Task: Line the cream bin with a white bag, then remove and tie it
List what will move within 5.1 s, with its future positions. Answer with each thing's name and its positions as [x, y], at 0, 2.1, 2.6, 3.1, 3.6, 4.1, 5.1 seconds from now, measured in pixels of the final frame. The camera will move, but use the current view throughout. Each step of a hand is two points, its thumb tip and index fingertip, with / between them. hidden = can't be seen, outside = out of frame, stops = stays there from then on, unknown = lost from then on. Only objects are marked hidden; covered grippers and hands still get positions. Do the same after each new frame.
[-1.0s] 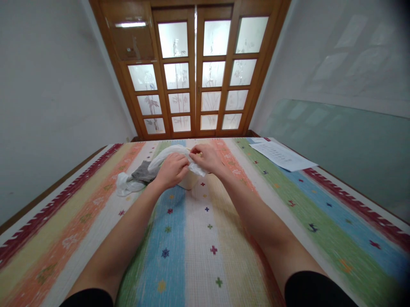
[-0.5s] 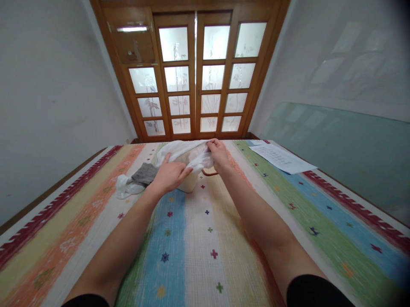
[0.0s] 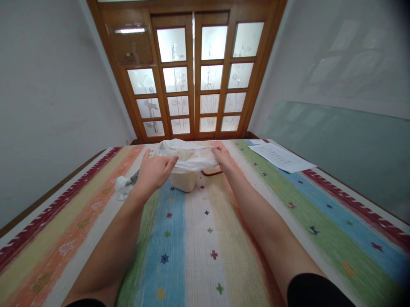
white plastic bag: [187, 157] [184, 167] [190, 162] [183, 173] stops
small cream bin: [185, 180] [185, 180] [185, 180] [183, 172] stops
brown bin rim ring: [211, 171] [211, 171] [211, 171] [211, 171] [211, 171] [211, 165] [209, 156]

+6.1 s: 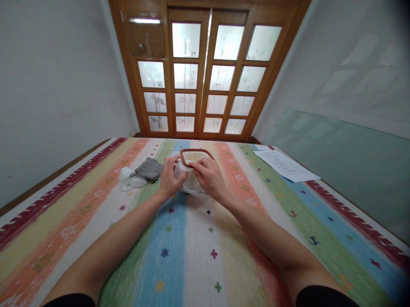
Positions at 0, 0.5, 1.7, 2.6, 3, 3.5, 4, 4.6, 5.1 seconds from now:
left hand: [187, 172]/[182, 158] [182, 171]/[183, 161] [182, 165]/[185, 157] [188, 172]/[186, 169] [188, 171]/[186, 169] [187, 170]/[186, 168] [185, 169]/[188, 167] [183, 167]/[189, 162] [183, 166]/[186, 154]
right hand: [193, 169]/[187, 165] [191, 175]/[181, 170] [201, 166]/[205, 172] [198, 174]/[202, 173] [197, 176]/[202, 177] [199, 174]/[203, 176] [203, 169]/[202, 171] stops

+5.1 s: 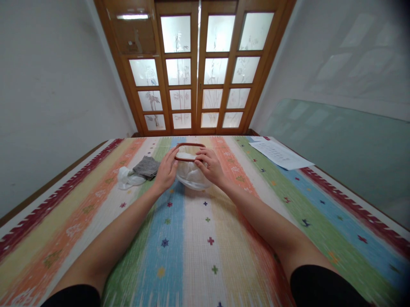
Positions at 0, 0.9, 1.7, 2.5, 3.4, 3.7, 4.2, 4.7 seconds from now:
left hand: [177, 161]/[180, 149] [179, 163]/[178, 154] [178, 161]/[179, 152] [182, 165]/[180, 154] [182, 165]/[179, 157] [178, 161]/[177, 159] stops
right hand: [196, 161]/[195, 162] [203, 156]/[201, 159] [201, 155]/[201, 155] [199, 156]/[201, 158] [199, 157]/[198, 157] [194, 167]/[195, 164] [193, 164]/[193, 163] [192, 163]/[193, 163]

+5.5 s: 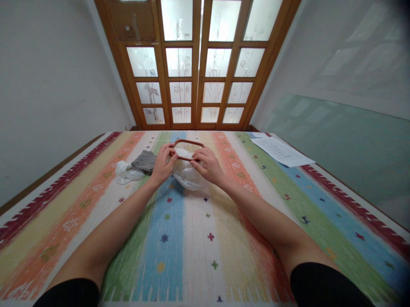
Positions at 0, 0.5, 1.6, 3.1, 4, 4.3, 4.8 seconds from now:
left hand: [177, 154]/[177, 155] [178, 155]/[176, 156] [174, 154]/[175, 160] [169, 153]/[176, 155] [187, 167]/[182, 169] [187, 167]/[181, 168] [188, 165]/[178, 168]
right hand: [191, 162]/[193, 163] [191, 164]/[192, 164] [194, 163]/[195, 162] [199, 158]/[194, 151] stops

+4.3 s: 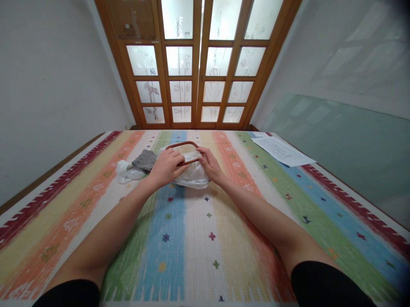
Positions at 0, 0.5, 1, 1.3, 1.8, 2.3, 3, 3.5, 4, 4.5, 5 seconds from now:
white plastic bag: [192, 173] [191, 173] [191, 174] [191, 173] [192, 174] [191, 174] [179, 163] [163, 155] [159, 151] [156, 150] [154, 150]
small cream bin: [188, 169] [188, 169] [188, 168] [188, 168] [189, 169] [189, 170] [179, 158] [165, 151] [161, 148] [155, 146] [154, 147]
brown bin rim ring: [183, 153] [184, 153] [184, 153] [184, 153] [184, 153] [183, 153] [177, 143] [165, 139] [160, 136] [152, 136] [152, 135]
left hand: [189, 166]/[182, 167] [190, 165]/[179, 168] [188, 162]/[177, 166] [188, 163]/[176, 165] [189, 164]/[188, 158] [189, 163]/[188, 163] [173, 152]/[176, 149] [142, 149]/[144, 143] [139, 160]/[134, 154] [150, 157]/[150, 153] [180, 172]/[184, 168]
right hand: [200, 158]/[196, 150] [200, 158]/[196, 150] [200, 158]/[196, 150] [200, 158]/[196, 150] [200, 159]/[196, 150] [200, 158]/[196, 151] [186, 169]/[186, 157] [173, 163]/[180, 151] [170, 161]/[176, 150] [164, 162]/[167, 152] [191, 168]/[189, 168]

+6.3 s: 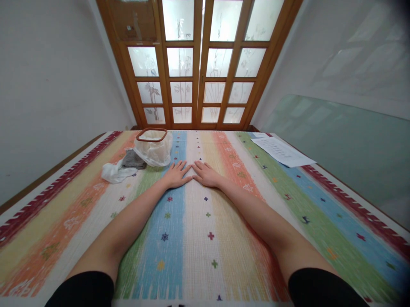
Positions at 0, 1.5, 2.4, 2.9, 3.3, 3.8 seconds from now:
white plastic bag: [153, 151] [153, 151] [153, 151] [156, 150] [161, 149] [181, 154]
small cream bin: [154, 148] [154, 148] [154, 148] [154, 146] [158, 147] [180, 150]
brown bin rim ring: [152, 135] [152, 135] [152, 135] [152, 134] [157, 134] [180, 137]
left hand: [192, 178]/[191, 166] [190, 176]/[190, 165] [184, 167]/[186, 162] [151, 148]/[136, 139] [159, 155]/[151, 146] [179, 165]/[173, 150]
right hand: [193, 177]/[192, 166] [193, 175]/[193, 165] [194, 175]/[193, 166] [196, 172]/[194, 168] [196, 173]/[194, 168] [197, 162]/[196, 155]

